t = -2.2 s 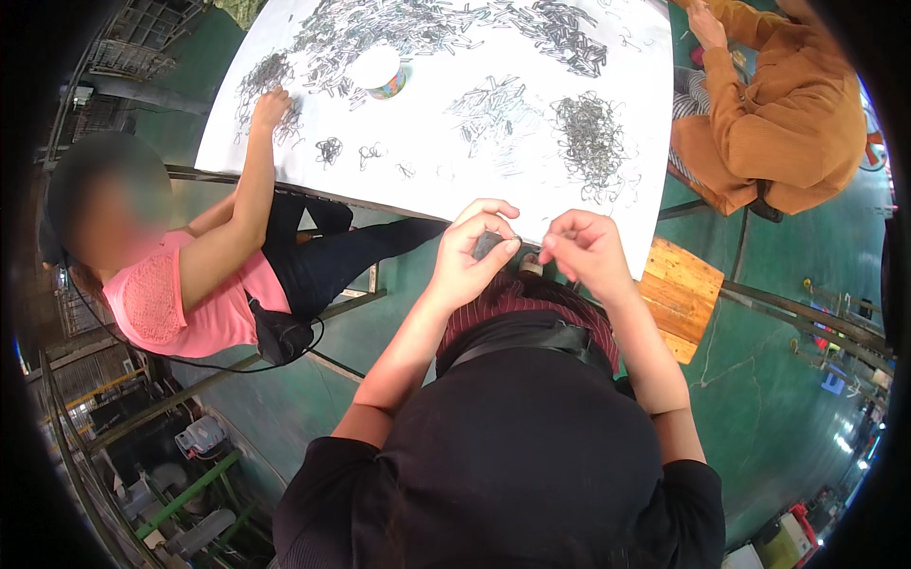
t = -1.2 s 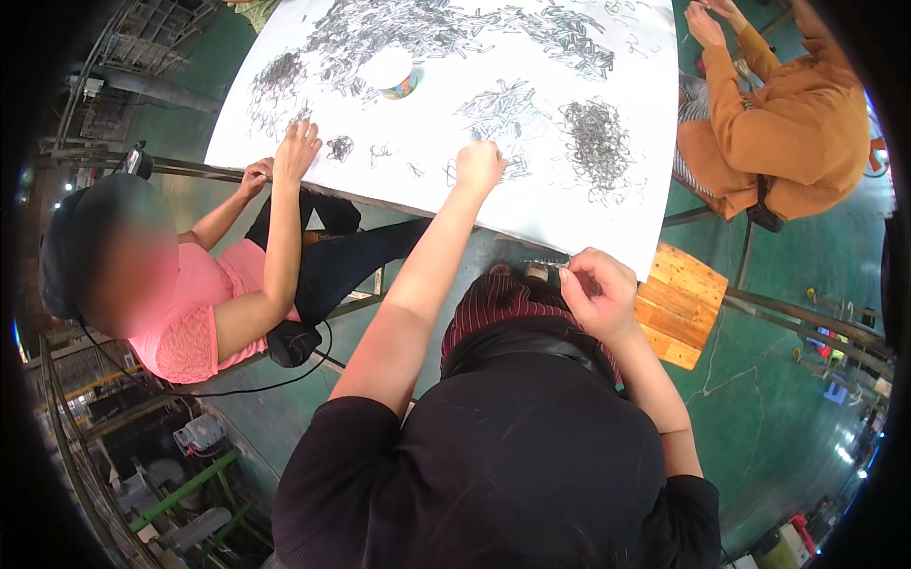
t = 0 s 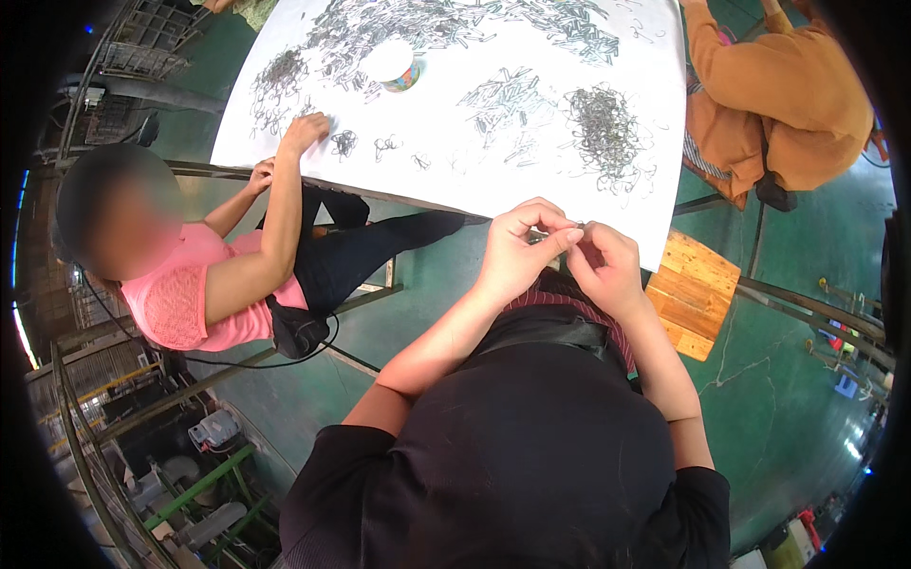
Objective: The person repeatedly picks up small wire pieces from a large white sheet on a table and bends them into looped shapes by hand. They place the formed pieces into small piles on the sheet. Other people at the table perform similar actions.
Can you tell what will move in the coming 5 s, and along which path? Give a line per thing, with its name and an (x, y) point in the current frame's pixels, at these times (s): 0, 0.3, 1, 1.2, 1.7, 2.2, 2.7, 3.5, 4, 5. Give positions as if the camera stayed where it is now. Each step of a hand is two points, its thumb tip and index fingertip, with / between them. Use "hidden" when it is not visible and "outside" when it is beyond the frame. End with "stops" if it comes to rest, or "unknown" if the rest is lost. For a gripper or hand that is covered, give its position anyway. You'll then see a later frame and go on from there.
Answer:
chain of metal links and hooks: (558, 235) (558, 230) (563, 233) (564, 234) (561, 248) (565, 251) (573, 248) (564, 229) (565, 231) (549, 229)
left hand: (570, 235)/(567, 233) (564, 238)/(559, 230) (570, 243)/(564, 237) (567, 243)/(562, 238) (587, 255)/(582, 249) (573, 253)/(569, 245) (507, 177)/(501, 168) (568, 231)/(567, 211) (568, 235)/(568, 222) (553, 234)/(556, 221)
right hand: (570, 246)/(576, 243) (609, 213)/(612, 205) (631, 208)/(633, 208) (633, 205)/(635, 206) (608, 233)/(612, 236) (599, 239)/(605, 246) (600, 253)/(610, 259) (573, 242)/(578, 240) (587, 220)/(595, 204) (624, 172)/(625, 181)

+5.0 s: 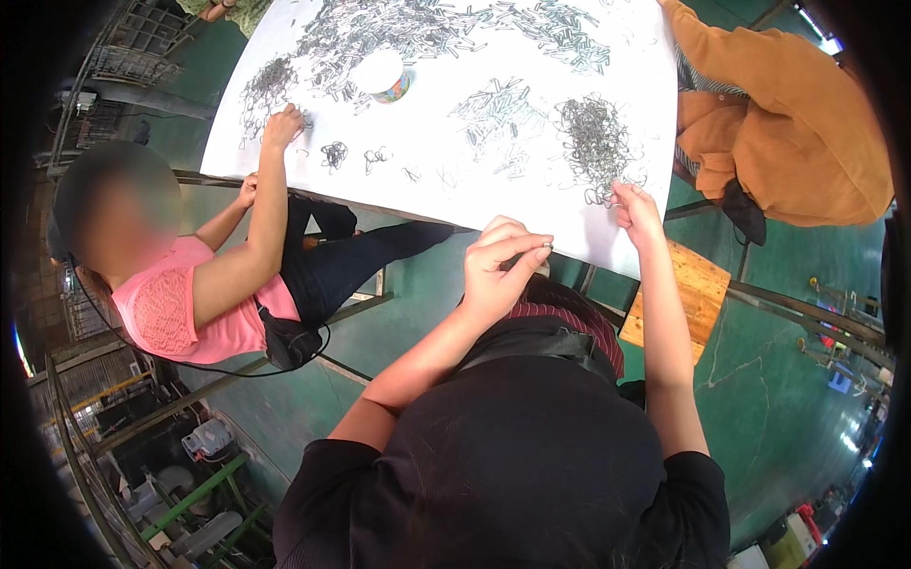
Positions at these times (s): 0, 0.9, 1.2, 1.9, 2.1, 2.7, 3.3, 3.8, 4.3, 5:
chain of metal links and hooks: (541, 246) (550, 249) (541, 262) (552, 246) (564, 245) (539, 248) (535, 245) (539, 252) (534, 250) (532, 251)
left hand: (545, 251)/(548, 239) (511, 221)/(503, 201) (481, 180)/(479, 176) (550, 232)/(555, 228) (548, 242)/(551, 237) (536, 242)/(535, 244) (530, 240)/(528, 243) (538, 245)/(535, 250) (533, 246)/(536, 247) (529, 246)/(531, 250)
right hand: (615, 184)/(616, 192) (563, 252)/(570, 259) (551, 268)/(560, 272) (558, 254)/(565, 258) (554, 257)/(558, 259) (598, 203)/(610, 190) (590, 201)/(593, 199) (593, 196)/(593, 193) (588, 202)/(592, 202) (591, 186)/(594, 187)

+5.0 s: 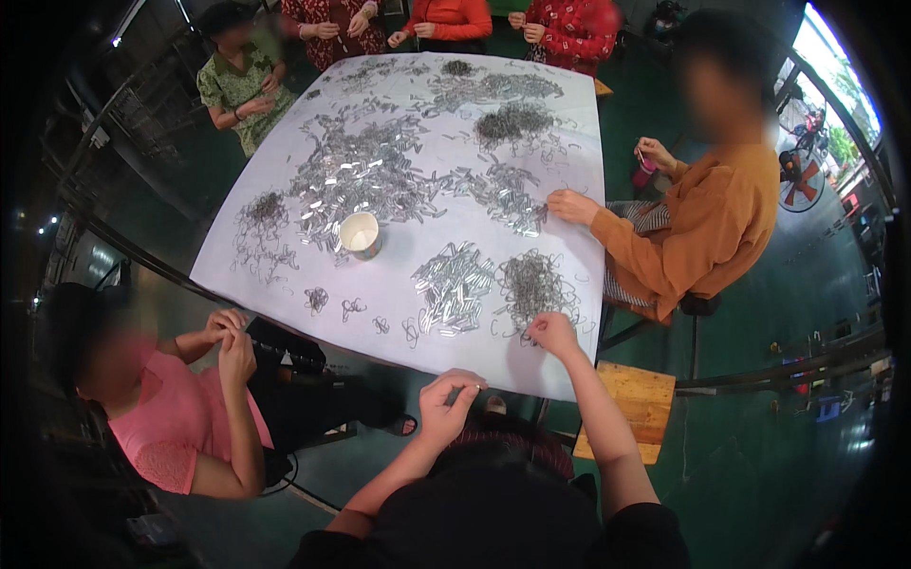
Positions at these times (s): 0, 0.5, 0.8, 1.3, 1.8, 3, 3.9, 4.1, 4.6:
curved wire hook: (530, 336) (500, 377) (484, 359) hidden hidden hidden hidden hidden hidden
left hand: (476, 384)/(477, 387) (473, 372)/(474, 374) (473, 373)/(474, 372) (448, 335)/(443, 323) (440, 310)/(435, 313) (489, 373)/(491, 373) (477, 388)/(477, 384) stops
right hand: (533, 330)/(535, 331) (504, 369)/(509, 372) (484, 373)/(489, 376) (499, 389)/(505, 387) (499, 394)/(506, 395) (504, 386)/(509, 385) (579, 327)/(583, 326) (580, 314)/(585, 318) (564, 321)/(566, 331)

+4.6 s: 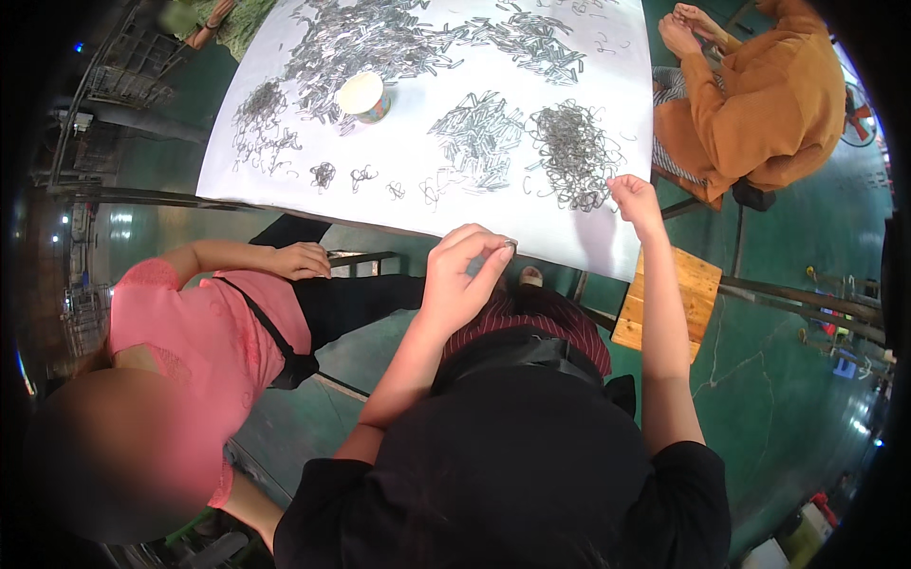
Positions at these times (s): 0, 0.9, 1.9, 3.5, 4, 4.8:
chain of metal links and hooks: (510, 245) (534, 257) (544, 271) (557, 244) (527, 270) (499, 258)
left hand: (506, 253)/(504, 249) (524, 253)/(519, 251) (482, 205)/(476, 194) (554, 247)/(555, 240) (530, 271)/(524, 266) (508, 266)/(503, 258)
right hand: (609, 184)/(612, 195) (548, 232)/(549, 243) (572, 272)/(578, 276) (556, 253)/(564, 250) (608, 185)/(613, 184) (601, 181)/(612, 188)

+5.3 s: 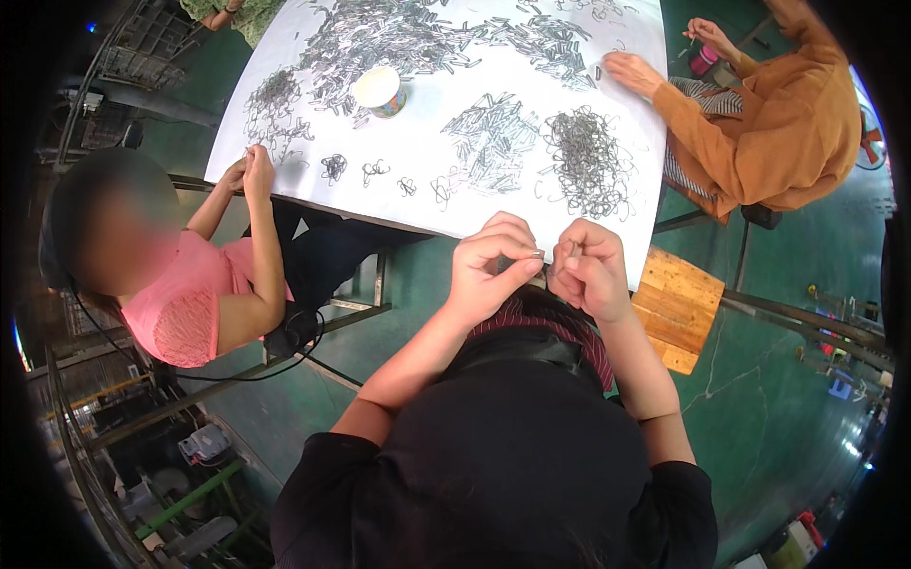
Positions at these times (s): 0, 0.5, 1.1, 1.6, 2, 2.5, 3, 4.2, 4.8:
chain of metal links and hooks: (539, 257) (545, 269) (532, 269) (541, 263) (539, 260) (508, 221) (543, 234) (544, 275) (537, 280)
left hand: (539, 262)/(535, 262) (541, 273)/(538, 266) (492, 182)/(494, 174) (483, 181)/(477, 176) (481, 179)/(479, 177) (507, 220)/(508, 216) (534, 224)/(531, 219) (510, 253)/(502, 246) (521, 285)/(513, 279)
right hand: (566, 258)/(564, 259) (557, 266)/(559, 267) (551, 274)/(556, 271) (554, 270)/(560, 268) (552, 265)/(558, 262) (522, 241)/(526, 230) (564, 248)/(573, 245) (573, 172)/(575, 174) (596, 226)/(600, 221)

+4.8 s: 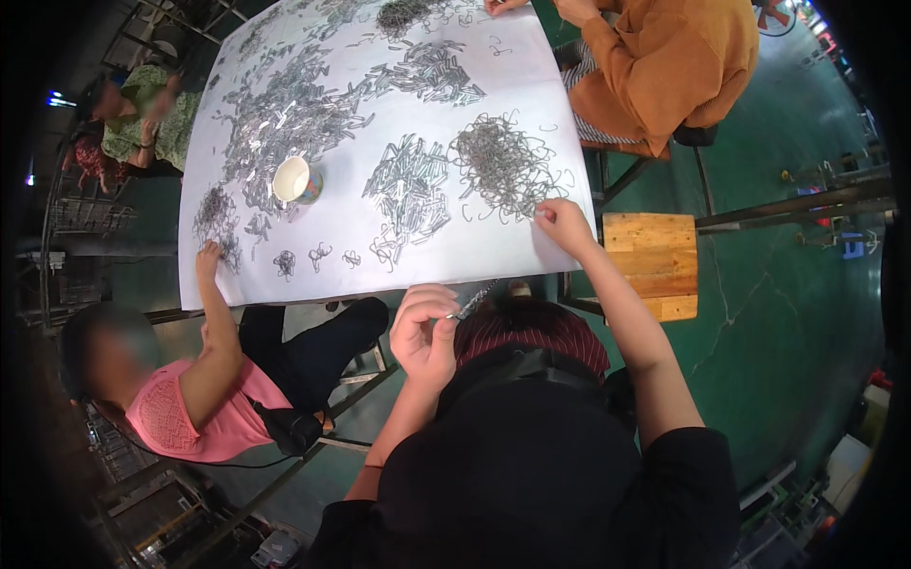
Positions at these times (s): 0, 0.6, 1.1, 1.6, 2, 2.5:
chain of metal links and hooks: (468, 303) (470, 292) (469, 281) (486, 271) (496, 273) hidden
left hand: (454, 314)/(447, 311) (461, 301)/(456, 300) (467, 282)/(463, 280) (481, 272)/(478, 269) (484, 278)/(477, 278) (536, 240)/(540, 225)
right hand: (538, 221)/(540, 214) (530, 208)/(532, 213) (531, 201)/(533, 208) (501, 258)/(500, 259) (500, 270)/(502, 275) (564, 399)/(571, 399)

